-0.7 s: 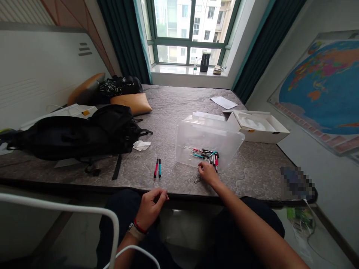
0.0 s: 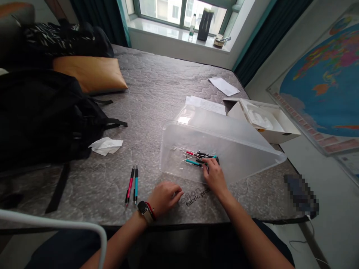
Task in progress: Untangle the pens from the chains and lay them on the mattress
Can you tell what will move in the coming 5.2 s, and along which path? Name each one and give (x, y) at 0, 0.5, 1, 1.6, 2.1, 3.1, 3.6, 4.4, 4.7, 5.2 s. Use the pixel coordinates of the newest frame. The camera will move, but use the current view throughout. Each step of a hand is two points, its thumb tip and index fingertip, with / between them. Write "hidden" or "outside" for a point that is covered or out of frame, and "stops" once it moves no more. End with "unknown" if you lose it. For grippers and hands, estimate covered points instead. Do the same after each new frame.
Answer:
red pen barrel: (191, 153) (191, 152) (193, 155) (192, 153) (196, 162) (167, 194) (162, 191) (152, 180) (155, 178) (176, 197)
left hand: (183, 193)/(180, 195) (182, 194)/(181, 196) (181, 195)/(180, 196) (180, 197)/(179, 197) (179, 200)/(184, 191) (169, 202)/(172, 198) (161, 197)/(166, 193) (157, 179)/(156, 176) (156, 181)/(154, 178) (177, 207)/(179, 202)
right hand: (205, 165)/(202, 160) (198, 156)/(198, 156) (200, 157)/(200, 158) (196, 156)/(197, 156) (199, 169)/(198, 165) (181, 174)/(181, 169) (177, 152)/(175, 152) (161, 211)/(163, 204) (149, 204)/(150, 202) (193, 210)/(192, 202)

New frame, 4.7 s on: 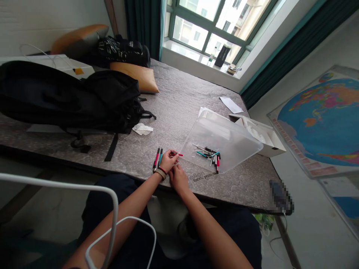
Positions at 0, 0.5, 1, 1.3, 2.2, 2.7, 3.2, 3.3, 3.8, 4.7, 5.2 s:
red pen barrel: (177, 154) (190, 168) (191, 193) (202, 200) (205, 203) (202, 201) (201, 197) (201, 188) (188, 164) (189, 162) (194, 157)
left hand: (180, 154)/(177, 153) (192, 173)/(193, 171) (195, 196)/(193, 194) (207, 206)/(203, 202) (209, 206)/(206, 204) (208, 207)/(203, 202) (207, 202)/(204, 197) (205, 194)/(202, 189) (190, 167)/(189, 166) (192, 164)/(192, 162) (197, 158)/(197, 157)
right hand: (171, 170)/(171, 170) (204, 173)/(201, 172) (207, 204)/(202, 198) (215, 214)/(210, 209) (222, 221)/(217, 217) (216, 216)/(210, 210) (217, 208)/(215, 193) (221, 204)/(220, 190) (208, 166)/(205, 163) (198, 147)/(195, 146) (208, 158)/(206, 155)

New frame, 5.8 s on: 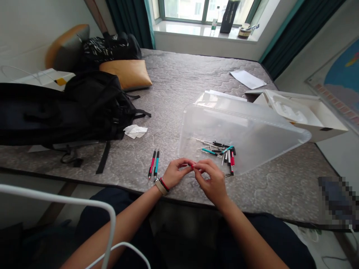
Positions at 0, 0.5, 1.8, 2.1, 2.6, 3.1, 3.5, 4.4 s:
thin white pen refill: hidden hidden hidden (200, 142) (206, 170) (201, 168) (200, 169) hidden
left hand: (195, 168)/(195, 165) (192, 164)/(191, 161) (192, 165)/(194, 163) (191, 165)/(193, 163) (194, 170)/(197, 168) (195, 172)/(199, 169) stops
right hand: (197, 170)/(193, 166) (216, 155)/(214, 152) (205, 147)/(202, 148) (206, 148)/(205, 146) (204, 167)/(202, 163) (199, 171)/(196, 168) stops

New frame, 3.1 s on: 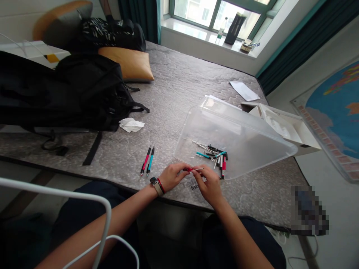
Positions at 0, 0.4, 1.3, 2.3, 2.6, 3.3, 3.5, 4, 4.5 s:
right hand: (195, 172)/(192, 169) (197, 171)/(193, 172) (195, 170)/(193, 171) (209, 144)/(208, 144) (204, 148)/(203, 148) (199, 152)/(198, 152) (195, 153)/(194, 153) (196, 152)/(196, 152) (193, 155)/(193, 155)

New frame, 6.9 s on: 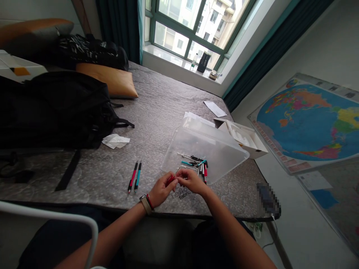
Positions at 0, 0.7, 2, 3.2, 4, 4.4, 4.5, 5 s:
black pen grip section: hidden hidden (189, 172) (182, 181) (180, 179) stops
left hand: (178, 180)/(175, 185) (176, 179)/(172, 187) (171, 177)/(167, 184) (177, 186)/(179, 184) (177, 185)/(176, 190) stops
right hand: (176, 179)/(176, 180) (194, 164)/(191, 162) (191, 173)/(189, 171) (181, 184)/(179, 180) (183, 177)/(184, 171) (182, 178)/(180, 174) stops

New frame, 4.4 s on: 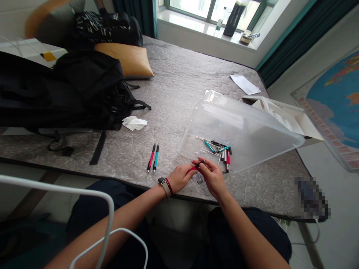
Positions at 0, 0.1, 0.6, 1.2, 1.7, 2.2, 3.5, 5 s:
red pen barrel: (194, 169) (194, 170) (193, 170) (191, 167) (192, 168) (188, 169) (189, 167) (190, 187)
black pen grip section: (199, 164) (199, 166) (198, 165) (198, 162) (198, 162) (192, 157) (197, 165) (201, 175)
left hand: (197, 171)/(195, 177) (197, 172)/(195, 178) (197, 171)/(195, 177) (196, 169)/(194, 173) (197, 169)/(197, 174) (192, 164)/(194, 174) (191, 169)/(189, 172) (199, 180)/(201, 180)
right hand: (201, 164)/(199, 160) (200, 164)/(201, 162) (200, 164)/(201, 161) (201, 164)/(199, 159) (204, 161)/(200, 156) (196, 169)/(192, 166) (204, 165)/(202, 164) (203, 165)/(206, 177)

